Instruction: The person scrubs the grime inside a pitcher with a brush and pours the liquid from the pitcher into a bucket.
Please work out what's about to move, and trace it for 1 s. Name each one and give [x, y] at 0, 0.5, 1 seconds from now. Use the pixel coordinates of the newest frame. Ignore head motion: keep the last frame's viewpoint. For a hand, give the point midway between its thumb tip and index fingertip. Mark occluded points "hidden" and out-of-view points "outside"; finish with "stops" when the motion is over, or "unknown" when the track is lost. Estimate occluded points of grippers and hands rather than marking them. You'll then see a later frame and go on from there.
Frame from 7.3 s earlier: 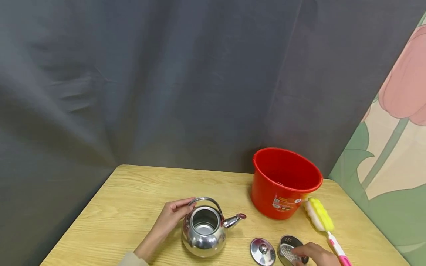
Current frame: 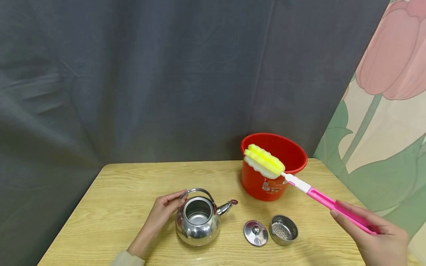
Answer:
yellow sponge brush with pink handle: [301, 185] [271, 192] [253, 198]
right hand: [343, 207] [312, 210] [292, 208]

